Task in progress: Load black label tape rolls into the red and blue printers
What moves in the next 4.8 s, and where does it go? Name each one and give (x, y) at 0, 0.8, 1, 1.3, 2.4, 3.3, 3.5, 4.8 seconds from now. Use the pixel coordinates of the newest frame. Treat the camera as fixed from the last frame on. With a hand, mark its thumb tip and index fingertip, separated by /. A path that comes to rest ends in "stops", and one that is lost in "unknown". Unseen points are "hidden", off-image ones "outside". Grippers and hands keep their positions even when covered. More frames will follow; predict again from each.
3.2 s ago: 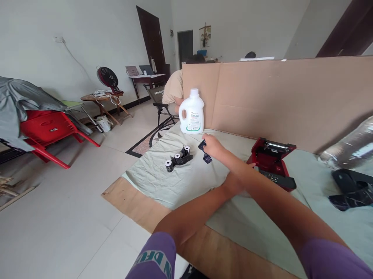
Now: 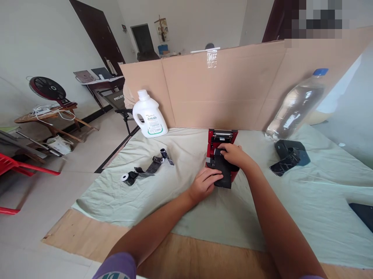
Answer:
small black label tape roll: (164, 153) (164, 153) (164, 153) (164, 153) (164, 153) (164, 153) (164, 153) (175, 164)
left hand: (211, 180)/(223, 176) (217, 175)/(225, 172) (224, 176)/(231, 173) (225, 180)/(232, 179) (215, 173)/(211, 161) (213, 174)/(212, 157) (211, 173)/(210, 158) (173, 163)/(179, 154)
right hand: (223, 151)/(217, 149) (232, 134)/(233, 132) (235, 144)/(235, 144) (234, 154)/(234, 144) (234, 157)/(233, 146) (236, 158)/(234, 147) (236, 158)/(234, 148) (238, 168)/(235, 155)

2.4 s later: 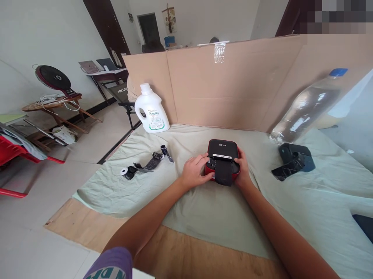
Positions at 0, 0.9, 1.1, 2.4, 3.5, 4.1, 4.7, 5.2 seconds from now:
red label printer: (223, 163) (222, 161) (222, 161) (225, 159) (165, 133) (157, 136) stops
dark blue label printer: (296, 157) (296, 157) (296, 157) (296, 157) (296, 157) (296, 157) (288, 158) (218, 159)
small black label tape roll: (164, 150) (164, 150) (164, 150) (175, 162) (169, 160) stops
left hand: (214, 173)/(210, 162) (212, 174)/(212, 157) (211, 173)/(210, 158) (172, 160)/(179, 152) (150, 128)/(154, 125) (158, 143)/(159, 135) (218, 223)/(226, 203) (216, 224)/(224, 204)
right hand: (235, 159)/(235, 147) (237, 160)/(236, 148) (237, 160)/(236, 150) (238, 170)/(236, 156) unknown

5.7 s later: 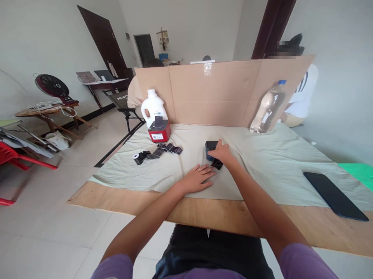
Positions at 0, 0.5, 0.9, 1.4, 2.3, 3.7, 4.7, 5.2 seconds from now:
left hand: (212, 184)/(217, 173) (207, 168)/(209, 167) (204, 150)/(206, 148) (206, 149)/(205, 152) (206, 149)/(205, 152) (206, 149)/(205, 151) (208, 141)/(208, 145) (206, 141)/(205, 147)
right hand: (209, 154)/(221, 142) (224, 155)/(228, 150) (220, 144)/(219, 141) (221, 145)/(221, 142) (220, 145)/(220, 142) (221, 144)/(220, 143) (221, 144)/(220, 143) (218, 146)/(218, 144)

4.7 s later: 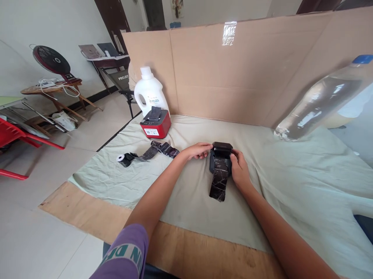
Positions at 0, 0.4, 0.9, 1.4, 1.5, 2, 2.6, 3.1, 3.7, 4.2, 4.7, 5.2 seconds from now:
black marbled label tape roll: hidden (220, 154) (221, 152) (220, 151) (220, 152) (206, 134) (182, 144) (184, 144) (180, 144) (182, 142) (184, 145) (184, 146)
left hand: (215, 147)/(214, 151) (212, 144)/(210, 152) (208, 164)/(211, 157) (208, 165)/(212, 158) (208, 166)/(212, 158) (187, 147)/(192, 144) (186, 147)/(184, 138) (188, 145)/(187, 144) (181, 144)/(181, 145) (178, 145)/(184, 137) (188, 153)/(186, 141) (187, 152)/(186, 142)
right hand: (233, 154)/(231, 150) (228, 156)/(228, 151) (226, 153)/(222, 152) (218, 150)/(219, 150) (215, 150)/(218, 150) (206, 129)/(206, 129) (180, 136)/(184, 141) (187, 147)/(183, 140) (180, 143)/(180, 139) (184, 144)/(182, 136) (189, 142)/(184, 135) (189, 143)/(185, 137)

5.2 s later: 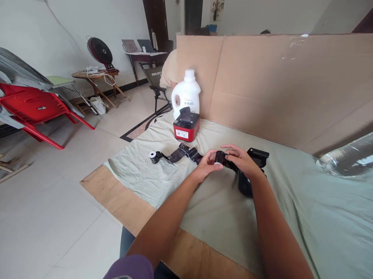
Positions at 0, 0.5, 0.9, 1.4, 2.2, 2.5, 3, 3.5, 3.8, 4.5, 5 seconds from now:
black marbled label tape roll: (220, 158) (219, 157) (213, 154) (217, 154) (218, 156) (215, 151) (160, 142) stops
black patterned label tape roll: (184, 148) (184, 148) (184, 148) (184, 148) (184, 148) (184, 148) (184, 147) (183, 147) (182, 146) (214, 141) (257, 156)
left hand: (224, 167)/(221, 154) (222, 162)/(222, 152) (205, 149)/(218, 154) (221, 157)/(217, 155) (222, 158)/(220, 158) (210, 150)/(217, 162) (209, 149)/(218, 164) (210, 150)/(218, 165) (212, 151)/(218, 165) (224, 161)/(219, 169) (237, 178)/(229, 157)
right hand: (226, 156)/(220, 149) (224, 156)/(219, 150) (217, 155)/(213, 150) (221, 152)/(219, 151) (219, 153)/(220, 156) (214, 153)/(215, 151) (160, 142)/(161, 141) (167, 145)/(167, 138) (181, 148)/(181, 146) (212, 145)/(210, 139) (256, 160)/(251, 157)

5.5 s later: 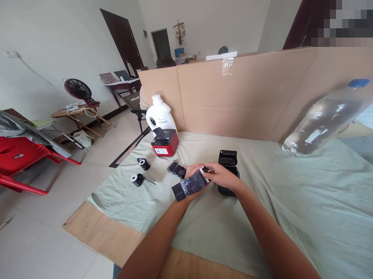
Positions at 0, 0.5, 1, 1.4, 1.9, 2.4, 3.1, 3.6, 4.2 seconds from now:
dark blue label printer: (228, 177) (228, 177) (229, 178) (228, 177) (227, 177) (228, 181) (228, 180) (233, 168) (314, 171)
black patterned label tape roll: (205, 172) (216, 165) (226, 166) (226, 167) (227, 169) hidden hidden hidden hidden
left hand: (208, 179)/(205, 167) (211, 184)/(205, 163) (217, 192)/(230, 191) (222, 194)/(229, 192) (222, 195)/(228, 193) (224, 199)/(230, 197) (224, 200)/(230, 197) (230, 219)/(238, 210) (231, 218)/(239, 207)
right hand: (202, 175)/(199, 173) (216, 168)/(213, 167) (229, 167)/(223, 163) (229, 169)/(225, 164) (230, 159)/(229, 158) (233, 168)/(230, 168) (231, 172)/(229, 164) (226, 170)/(237, 158) (307, 170)/(322, 163)

